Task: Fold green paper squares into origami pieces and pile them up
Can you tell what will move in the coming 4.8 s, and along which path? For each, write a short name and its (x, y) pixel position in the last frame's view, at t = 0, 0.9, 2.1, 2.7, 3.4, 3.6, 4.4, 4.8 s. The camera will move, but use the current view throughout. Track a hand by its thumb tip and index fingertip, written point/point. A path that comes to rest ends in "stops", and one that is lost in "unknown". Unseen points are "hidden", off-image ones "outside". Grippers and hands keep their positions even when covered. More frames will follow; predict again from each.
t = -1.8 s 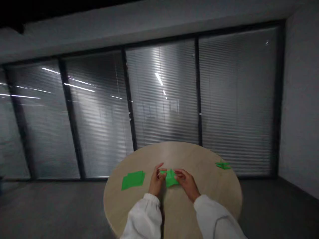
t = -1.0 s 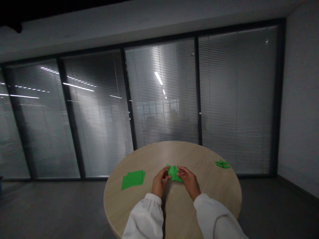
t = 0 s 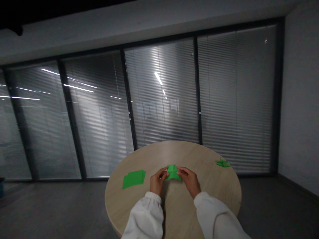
green folded origami paper: (173, 173) (173, 169) (169, 185) (170, 183) (173, 171) stops
right hand: (177, 172)/(176, 168) (178, 172)/(178, 164) (173, 178)/(172, 178) (174, 177)/(173, 177) (178, 170)/(178, 171) (178, 171)/(178, 166) (178, 170)/(176, 167) (178, 170)/(176, 169)

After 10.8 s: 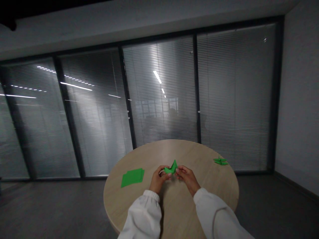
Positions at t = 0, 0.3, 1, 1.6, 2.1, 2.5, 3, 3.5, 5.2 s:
green folded origami paper: (171, 169) (171, 169) (172, 170) (171, 170) (171, 174) (171, 175) (172, 177) (172, 178) (170, 170)
left hand: (172, 175)/(169, 168) (171, 176)/(168, 171) (168, 171)/(166, 166) (169, 173)/(166, 168) (170, 172)/(171, 173) (171, 171)/(170, 174) (170, 170)/(169, 177) (171, 169)/(172, 175) (172, 173)/(171, 166)
right hand: (177, 169)/(176, 170) (176, 170)/(176, 170) (176, 170)/(176, 171) (173, 173)/(174, 175) (173, 173)/(173, 177) (173, 173)/(173, 178) (173, 173)/(174, 180) (172, 171)/(171, 177) (170, 167)/(170, 165)

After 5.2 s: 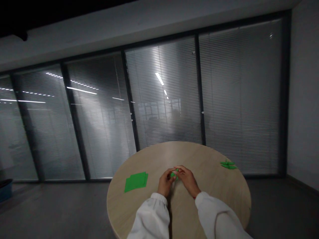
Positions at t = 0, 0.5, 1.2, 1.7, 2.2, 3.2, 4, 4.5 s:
left hand: (177, 177)/(175, 169) (170, 171)/(168, 167) (170, 170)/(170, 169) (169, 171)/(169, 171) (173, 172)/(174, 173) (174, 173)/(174, 174) (171, 170)/(173, 173) unknown
right hand: (175, 171)/(174, 169) (173, 174)/(173, 173) (172, 176)/(170, 172) (174, 175)/(170, 175) (171, 178)/(172, 184) (172, 182)/(174, 186) (170, 182)/(172, 186) (172, 179)/(173, 183)

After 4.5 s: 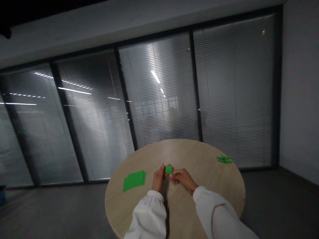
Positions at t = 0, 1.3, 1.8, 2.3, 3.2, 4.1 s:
green folded origami paper: (168, 170) (171, 170) (171, 173) (172, 175) (171, 172) (173, 177)
right hand: (169, 176)/(170, 180) (173, 168)/(173, 170) (173, 170)/(173, 170) (173, 170)/(173, 171) (173, 169)/(173, 171) (172, 172)/(173, 175)

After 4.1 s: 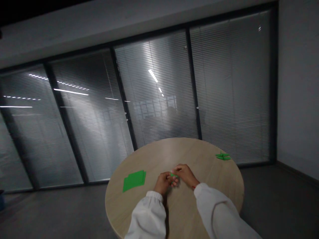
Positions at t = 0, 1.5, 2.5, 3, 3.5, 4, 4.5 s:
green folded origami paper: (173, 175) (170, 166) (170, 173) (170, 172) (167, 173) (168, 174) (171, 175)
left hand: (177, 175)/(176, 178) (172, 170)/(172, 176) (171, 170)/(171, 175) (170, 170)/(169, 178) (168, 170)/(168, 172) (168, 169)/(168, 174) (171, 170)/(171, 169)

